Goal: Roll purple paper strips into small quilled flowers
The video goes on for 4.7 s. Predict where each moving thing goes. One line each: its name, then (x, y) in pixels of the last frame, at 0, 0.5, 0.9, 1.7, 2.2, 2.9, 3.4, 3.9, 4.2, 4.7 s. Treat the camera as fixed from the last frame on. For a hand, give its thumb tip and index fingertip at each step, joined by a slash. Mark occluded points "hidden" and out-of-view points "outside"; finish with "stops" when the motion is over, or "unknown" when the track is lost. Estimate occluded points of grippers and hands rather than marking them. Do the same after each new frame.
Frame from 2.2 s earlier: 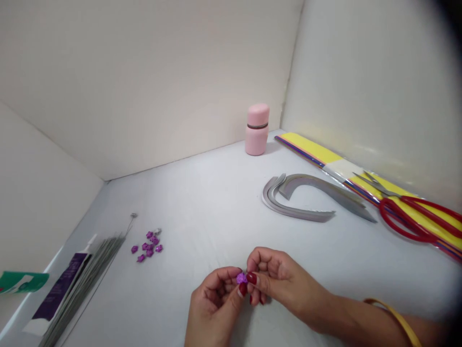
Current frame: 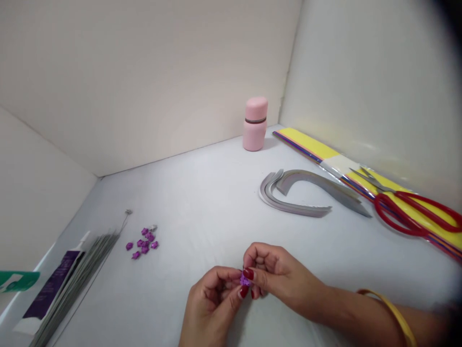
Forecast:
left hand: (248, 284)/(247, 278) (247, 286)/(243, 281) (244, 286)/(240, 279) (250, 285)/(243, 284) (245, 282)/(239, 281) (246, 285)/(240, 281) (243, 285)/(242, 281) (240, 292)/(248, 276) (237, 290)/(246, 273) (236, 288)/(245, 284)
right hand: (242, 271)/(249, 275) (245, 275)/(249, 275) (247, 277)/(249, 270) (247, 279)/(249, 267) (245, 262)/(246, 274) (246, 272)/(251, 288) (245, 273)/(252, 291) (245, 272)/(250, 292) (242, 275)/(250, 290) (247, 274)/(249, 296)

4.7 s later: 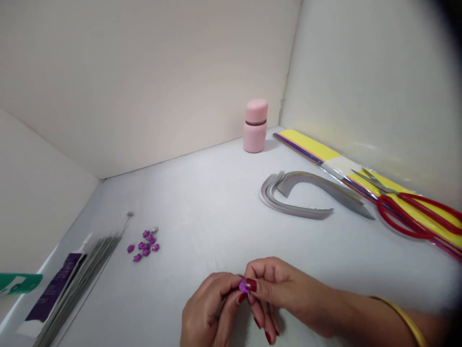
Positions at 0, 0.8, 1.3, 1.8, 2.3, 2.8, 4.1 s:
left hand: (238, 292)/(246, 288) (241, 294)/(242, 276) (244, 298)/(250, 291) (241, 293)/(238, 277) (240, 292)/(242, 286) (240, 293)/(244, 293) (226, 297)/(240, 306)
right hand: (248, 277)/(251, 300) (246, 285)/(253, 303) (248, 287)/(253, 300) (245, 287)/(250, 299) (245, 283)/(250, 297) (244, 280)/(249, 293) (250, 286)/(255, 302)

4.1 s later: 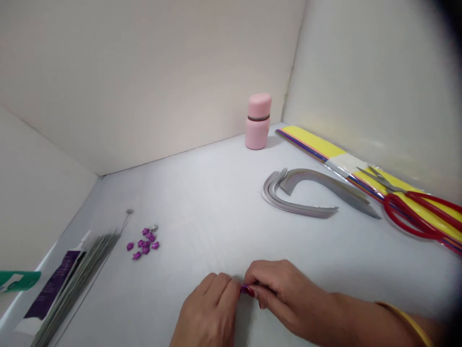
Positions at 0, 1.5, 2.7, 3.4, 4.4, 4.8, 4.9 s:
left hand: (227, 297)/(241, 307) (242, 287)/(246, 282) (241, 294)/(247, 282) (241, 293)/(245, 282) (238, 296)/(249, 293) (234, 300)/(249, 293) (233, 297)/(248, 290)
right hand: (253, 287)/(257, 302) (244, 274)/(250, 285) (247, 277)/(250, 303) (247, 275)/(251, 301) (251, 280)/(260, 311) (254, 277)/(255, 312) (251, 279)/(253, 311)

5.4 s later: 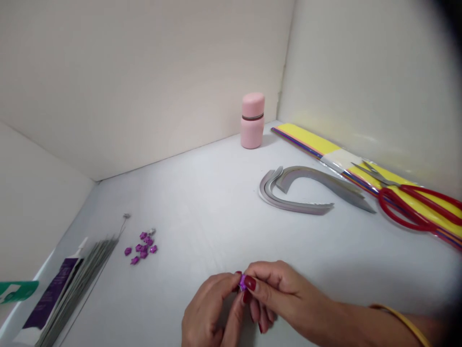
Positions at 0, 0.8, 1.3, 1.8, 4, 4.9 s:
left hand: (239, 296)/(243, 283) (241, 296)/(246, 287) (241, 297)/(252, 291) (238, 296)/(248, 293) (241, 289)/(243, 275) (241, 296)/(251, 282)
right hand: (245, 278)/(251, 307) (244, 276)/(253, 295) (243, 276)/(256, 300) (243, 282)/(253, 308) (247, 268)/(249, 300) (246, 270)/(253, 304)

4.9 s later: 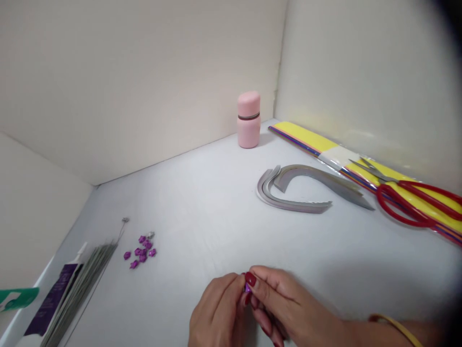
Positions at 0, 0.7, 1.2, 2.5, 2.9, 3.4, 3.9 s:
left hand: (239, 299)/(249, 284) (245, 292)/(258, 291) (243, 296)/(248, 287) (244, 291)/(253, 279) (245, 293)/(259, 289) (244, 295)/(253, 284) (248, 293)/(258, 301)
right hand: (243, 273)/(251, 306) (250, 272)/(257, 306) (249, 268)/(257, 299) (248, 271)/(260, 298) (251, 271)/(259, 299) (248, 271)/(255, 295) (250, 275)/(258, 301)

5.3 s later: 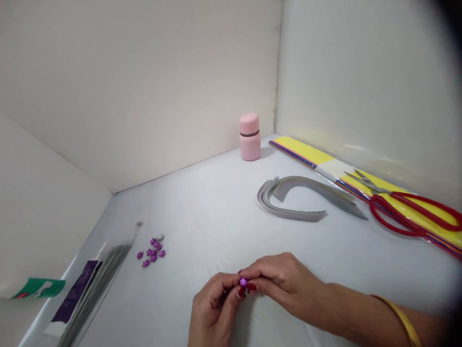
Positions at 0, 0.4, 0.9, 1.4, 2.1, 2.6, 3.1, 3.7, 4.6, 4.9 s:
small purple paper flower: (243, 281) (244, 278) (243, 278) (244, 279) (241, 269) (244, 273) (243, 274) (243, 275) (244, 278) (244, 279)
left hand: (242, 287)/(248, 283) (240, 290)/(248, 280) (236, 290)/(245, 280) (237, 290)/(247, 286) (236, 280)/(243, 277) (237, 280)/(243, 276) (234, 286)/(244, 277) stops
right hand: (250, 281)/(238, 285) (249, 277)/(240, 284) (248, 281)/(238, 281) (253, 280)/(240, 284) (252, 276)/(239, 279) (252, 275)/(240, 276) (251, 276)/(241, 278) (254, 277)/(241, 275) (256, 280)/(242, 282) (257, 283)/(242, 286)

